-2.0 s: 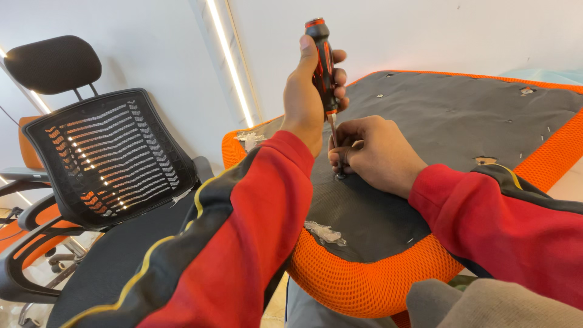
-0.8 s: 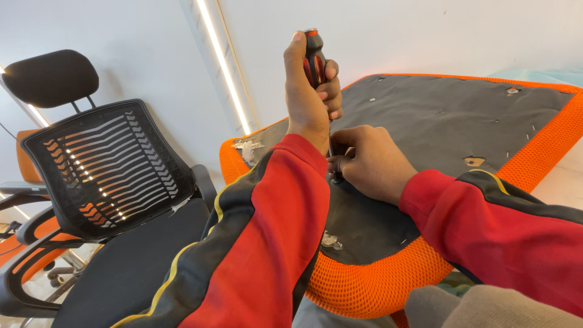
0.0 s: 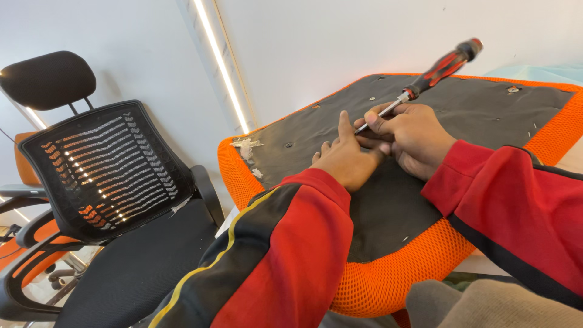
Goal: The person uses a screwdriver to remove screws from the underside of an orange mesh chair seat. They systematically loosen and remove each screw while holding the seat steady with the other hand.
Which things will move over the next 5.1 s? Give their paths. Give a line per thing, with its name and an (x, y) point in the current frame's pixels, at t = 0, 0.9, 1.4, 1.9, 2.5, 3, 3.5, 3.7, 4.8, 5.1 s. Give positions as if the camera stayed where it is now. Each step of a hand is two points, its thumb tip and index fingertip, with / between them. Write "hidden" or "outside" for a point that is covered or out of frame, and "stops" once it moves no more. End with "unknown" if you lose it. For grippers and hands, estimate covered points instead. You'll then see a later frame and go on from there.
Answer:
red and black screwdriver: (421, 86) (461, 67) (391, 88) (370, 94) (365, 95) (347, 90) (334, 92) (340, 93) (312, 99) (312, 94)
orange mesh chair seat: (392, 166) (377, 160) (318, 157) (286, 160) stops
left hand: (386, 148)/(341, 119) (475, 233)/(426, 142) (287, 248)/(313, 167) (235, 195)/(283, 172) (334, 176)/(333, 171) (332, 177)/(335, 169) (332, 176)/(333, 169) (333, 176)/(333, 171) (323, 85)/(311, 83) (332, 91)/(307, 85)
right hand: (371, 114)/(366, 117) (413, 115)/(410, 118) (356, 126)/(356, 135) (340, 136)/(340, 145) (330, 129)/(331, 139) (334, 149)/(337, 152) (327, 150)/(337, 153) (327, 153)/(334, 155) (327, 163)/(334, 165) (323, 164)/(331, 158)

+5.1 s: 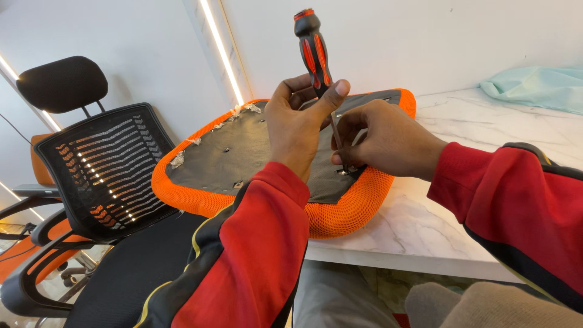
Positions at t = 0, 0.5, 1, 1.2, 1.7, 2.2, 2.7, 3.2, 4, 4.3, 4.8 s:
red and black screwdriver: (323, 89) (334, 87) (326, 88) (321, 90) (328, 89) (324, 91) (332, 87) (336, 85) (327, 88) (322, 88) (316, 87)
left hand: (345, 85)/(319, 80) (331, 134)/(327, 114) (340, 170)/(343, 138) (335, 169)/(343, 144) (338, 172)/(344, 144) (341, 175)/(346, 147) (319, 167)/(309, 118) (313, 162)/(312, 153) (309, 159)/(308, 149) (331, 165)/(331, 133) (342, 173)/(341, 142)
right hand: (334, 161)/(342, 154) (338, 133)/(334, 129) (337, 139)/(333, 125) (336, 134)/(328, 124) (336, 129)/(330, 121) (337, 134)/(331, 124) (336, 134)/(335, 125) (343, 141)/(333, 129) (336, 136)/(326, 133) (336, 140)/(328, 131) (328, 137)/(327, 131)

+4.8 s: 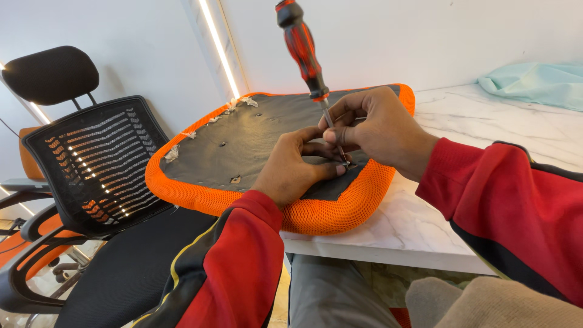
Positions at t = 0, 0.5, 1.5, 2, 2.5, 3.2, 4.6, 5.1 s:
red and black screwdriver: (314, 81) (334, 79) (333, 78) (330, 78) (328, 79) (332, 77) (308, 78) (332, 77)
left hand: (340, 170)/(339, 138) (341, 171)/(341, 138) (339, 171)/(333, 123) (342, 171)/(336, 131) (343, 171)/(341, 140) (342, 172)/(341, 139) (339, 169)/(342, 149) (345, 170)/(346, 148)
right hand: (326, 133)/(324, 126) (334, 127)/(332, 118) (331, 121)/(330, 115) (329, 124)/(331, 118) (330, 126)/(328, 120) (338, 120)/(328, 113) (322, 126)/(320, 122) (330, 123)/(328, 119)

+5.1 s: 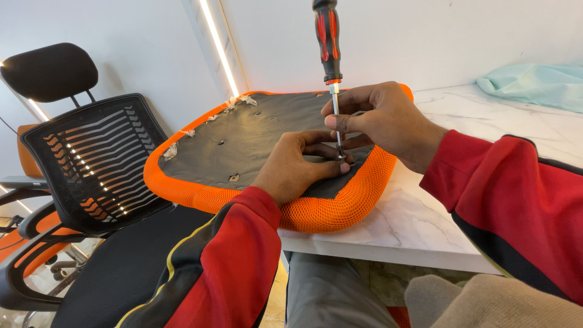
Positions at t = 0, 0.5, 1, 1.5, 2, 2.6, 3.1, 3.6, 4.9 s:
red and black screwdriver: (332, 74) (329, 74) (304, 74) (334, 73) (323, 73) (313, 72) (303, 73) (328, 70) (331, 69)
small silver screw: (341, 158) (332, 163) (326, 164) stops
left hand: (344, 168)/(345, 145) (347, 172)/(341, 155) (332, 177)/(328, 159) (332, 177)/(331, 153) (332, 175)/(333, 149) (333, 177)/(332, 158) (334, 175)/(330, 155) (332, 176)/(331, 151) (330, 174)/(333, 151)
right hand: (329, 120)/(328, 116) (326, 128)/(325, 125) (312, 127)/(307, 125) (327, 125)/(316, 115) (318, 125)/(316, 118) (318, 124)/(306, 113) (313, 118)/(305, 113) (326, 122)/(313, 109) (325, 123)/(314, 114)

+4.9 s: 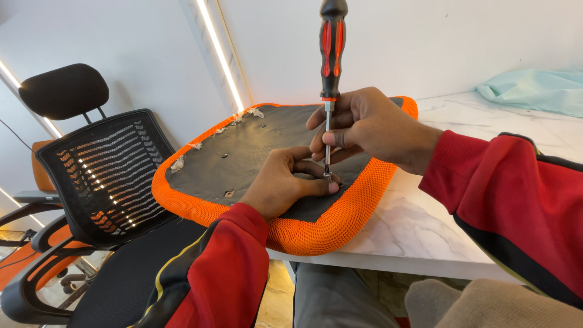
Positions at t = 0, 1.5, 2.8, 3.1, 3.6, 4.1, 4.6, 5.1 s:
red and black screwdriver: (330, 85) (304, 90) (313, 85) (316, 87) (303, 85) (281, 80) (348, 93) (345, 98)
small silver screw: (327, 176) (330, 176) (324, 174) (324, 177) (328, 178) (327, 164) (277, 146) (293, 165)
left hand: (332, 186)/(335, 163) (344, 190)/(327, 186) (336, 190)/(325, 175) (336, 190)/(327, 171) (326, 190)/(332, 158) (333, 179)/(324, 163) (288, 149)/(285, 140) (293, 172)/(293, 163)
right hand: (325, 137)/(315, 128) (315, 135)/(312, 129) (316, 128)/(306, 124) (312, 139)/(310, 126) (316, 132)/(303, 127) (302, 122)/(295, 121) (332, 127)/(328, 130) (329, 137)/(322, 136)

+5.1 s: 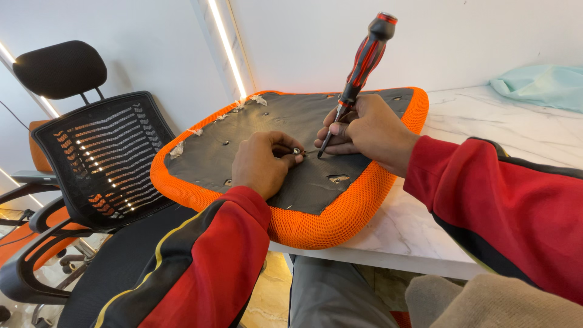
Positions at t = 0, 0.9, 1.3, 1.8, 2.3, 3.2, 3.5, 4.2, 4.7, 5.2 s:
red and black screwdriver: (353, 86) (325, 90) (334, 93) (381, 81) (384, 81) (368, 66) (357, 64) (347, 73) (315, 79) (325, 76)
orange mesh chair seat: (292, 157) (304, 164) (317, 181) stops
small silver screw: (298, 152) (313, 161) (352, 164) (336, 138) (334, 147) (343, 153) (345, 152) (341, 153) stops
left hand: (298, 159)/(298, 150) (316, 169)/(312, 158) (359, 173)/(347, 166) (343, 145)/(336, 137) (336, 151)/(330, 132) (342, 162)/(343, 135) (339, 161)/(343, 128) (355, 160)/(332, 109) (344, 155)/(337, 126) (350, 163)/(336, 118)
right hand: (335, 125)/(329, 124) (318, 125)/(317, 132) (339, 128)/(342, 138) (364, 104)/(361, 116) (364, 105)/(361, 115) (352, 105)/(349, 105) (347, 109)/(344, 107) (338, 118)/(342, 116) (330, 115)/(317, 113) (326, 120)/(334, 109)

